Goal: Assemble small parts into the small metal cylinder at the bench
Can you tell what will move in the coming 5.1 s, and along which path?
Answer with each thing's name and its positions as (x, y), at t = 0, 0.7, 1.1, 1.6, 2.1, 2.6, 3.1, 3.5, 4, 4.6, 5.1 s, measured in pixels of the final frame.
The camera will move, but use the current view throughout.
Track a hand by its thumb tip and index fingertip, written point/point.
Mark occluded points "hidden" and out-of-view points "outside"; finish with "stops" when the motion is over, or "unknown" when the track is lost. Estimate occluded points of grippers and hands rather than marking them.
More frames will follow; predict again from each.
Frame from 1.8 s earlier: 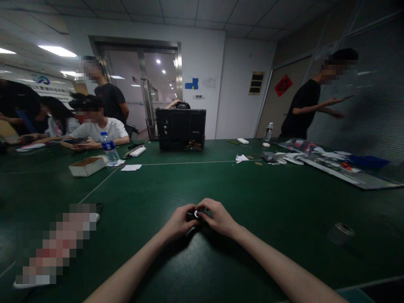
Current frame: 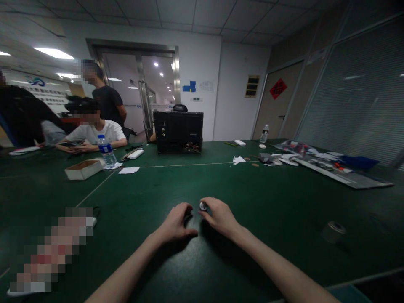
small cylinder with white-rimmed top: (203, 207) (296, 205) stops
tiny metal part: hidden (203, 219) (203, 219) (200, 217) (195, 215) (196, 211) (197, 211) (197, 210) (196, 210) (196, 209) (217, 200)
right hand: (203, 211)/(202, 206) (293, 207)/(296, 204) (266, 200)/(271, 189) (202, 221)/(198, 221) (197, 209)/(196, 215) (199, 209)/(195, 208) (199, 210)/(196, 208) (199, 211)/(196, 208) (199, 210)/(197, 208) (199, 211)/(196, 209) (217, 204)/(215, 203)

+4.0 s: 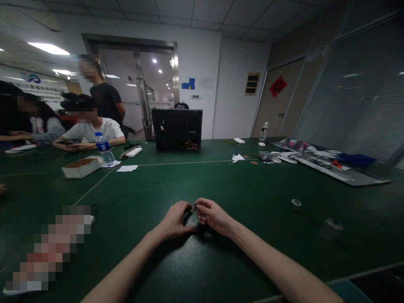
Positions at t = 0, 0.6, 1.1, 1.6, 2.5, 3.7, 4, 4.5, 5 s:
tiny metal part: (195, 208) (194, 207) (215, 198) hidden hidden hidden hidden hidden hidden
larger grey metal cylinder: (331, 229) (331, 229) (331, 229) (331, 229) (331, 229) (331, 229) (318, 221) (217, 211) (197, 216)
right hand: (198, 208)/(196, 206) (197, 209)/(194, 207) (216, 202)/(214, 201) (302, 198)/(298, 197) (298, 200)/(296, 198) (312, 210)/(319, 208) (314, 224)/(311, 218) (219, 217)/(212, 202) (199, 226)/(191, 208)

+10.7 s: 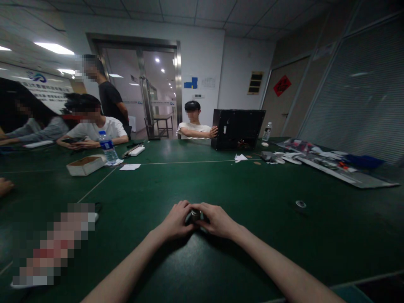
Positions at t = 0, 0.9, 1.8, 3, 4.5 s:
left hand: (195, 226)/(197, 213) (195, 226)/(197, 212) (195, 226)/(197, 213) (195, 225)/(196, 215) (195, 224)/(197, 201)

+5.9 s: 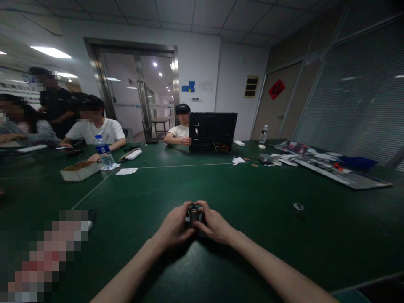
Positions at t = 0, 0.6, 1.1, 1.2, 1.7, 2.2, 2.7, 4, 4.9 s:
right hand: (197, 225)/(195, 206) (197, 226)/(195, 206) (196, 223)/(194, 209) (196, 222)/(194, 210) (195, 222)/(192, 214) (192, 226)/(192, 215) (192, 226)/(192, 214) (192, 226)/(192, 213) (195, 226)/(192, 210)

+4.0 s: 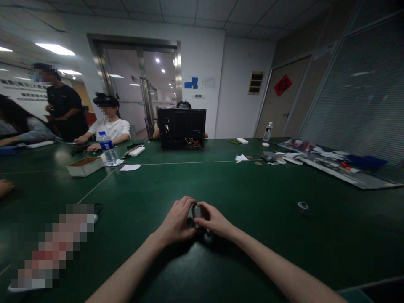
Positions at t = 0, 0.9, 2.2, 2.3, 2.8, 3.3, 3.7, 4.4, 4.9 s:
left hand: (195, 228)/(198, 208) (194, 226)/(198, 207) (194, 225)/(197, 206) (194, 225)/(198, 207) (202, 226)/(197, 208) (199, 223)/(196, 207) (198, 226)/(199, 203) (200, 225)/(196, 207) (205, 226)/(197, 205)
right hand: (194, 222)/(194, 209) (197, 222)/(194, 207) (196, 223)/(195, 208) (195, 223)/(195, 208) (200, 207)/(197, 213) (200, 208)/(195, 212) (199, 214)/(195, 202) (196, 217)/(194, 212) (202, 213)/(195, 211)

